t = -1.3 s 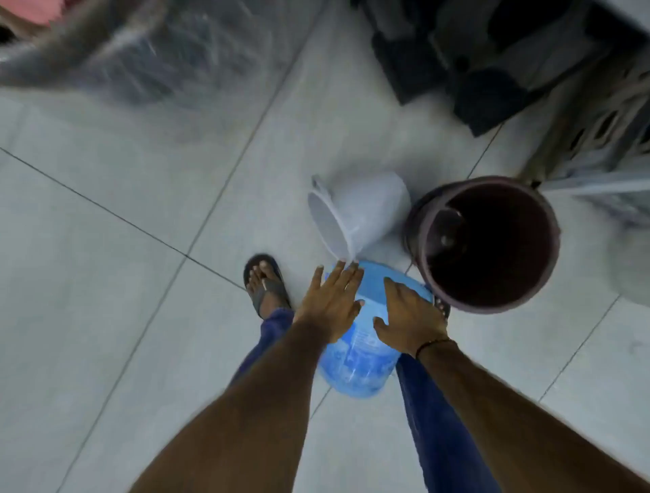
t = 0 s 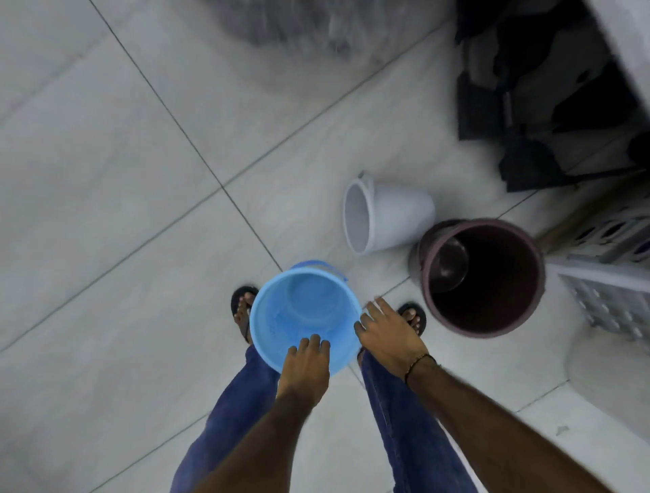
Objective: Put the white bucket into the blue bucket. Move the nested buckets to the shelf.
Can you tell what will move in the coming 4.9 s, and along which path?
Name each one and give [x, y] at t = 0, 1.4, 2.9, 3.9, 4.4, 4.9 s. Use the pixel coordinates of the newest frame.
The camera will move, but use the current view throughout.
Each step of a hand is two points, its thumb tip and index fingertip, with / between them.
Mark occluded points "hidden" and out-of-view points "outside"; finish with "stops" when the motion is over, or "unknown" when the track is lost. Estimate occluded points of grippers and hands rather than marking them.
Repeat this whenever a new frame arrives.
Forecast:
blue plastic bucket: [306, 317] [312, 318] [312, 318] [307, 315] [477, 314] [549, 306]
white plastic bucket: [386, 215] [336, 204] [305, 334] [305, 318] [464, 317] [541, 308]
left hand: [320, 359]/[324, 347] [320, 235]/[331, 234] [268, 394]/[274, 390] [261, 338]/[248, 334] [433, 359]/[376, 315] [530, 300]/[485, 273]
right hand: [378, 328]/[368, 316] [363, 230]/[359, 232] [355, 378]/[352, 384] [349, 335]/[361, 329] [578, 404]/[587, 389] [610, 360]/[615, 361]

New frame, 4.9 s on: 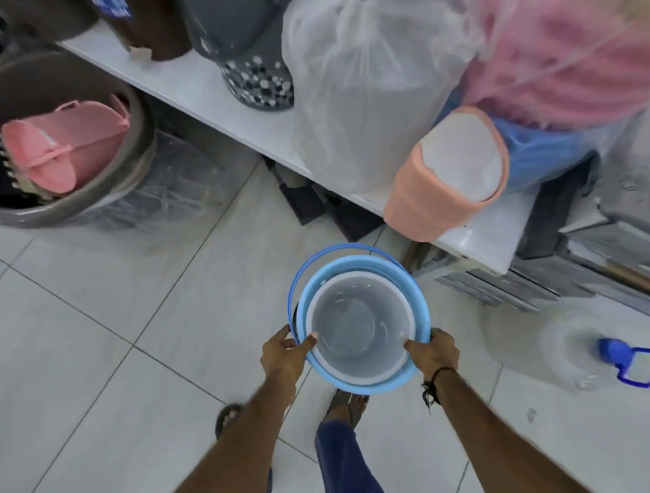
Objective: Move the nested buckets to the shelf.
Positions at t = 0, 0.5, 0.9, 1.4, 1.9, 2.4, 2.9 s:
blue plastic bucket: [362, 323] [349, 328] [336, 324] [150, 233] outside outside outside
white plastic bucket: [360, 327] [345, 329] [331, 326] [109, 231] hidden outside outside
brown plastic bucket: [353, 316] [353, 316] [334, 327] [135, 312] outside outside outside
left hand: [316, 332]/[293, 325] [313, 337]/[285, 328] [299, 333]/[291, 336] [14, 227]/outside unknown
right hand: [405, 344]/[413, 342] [377, 341]/[391, 342] [360, 334]/[378, 332] [170, 234]/[223, 238] unknown

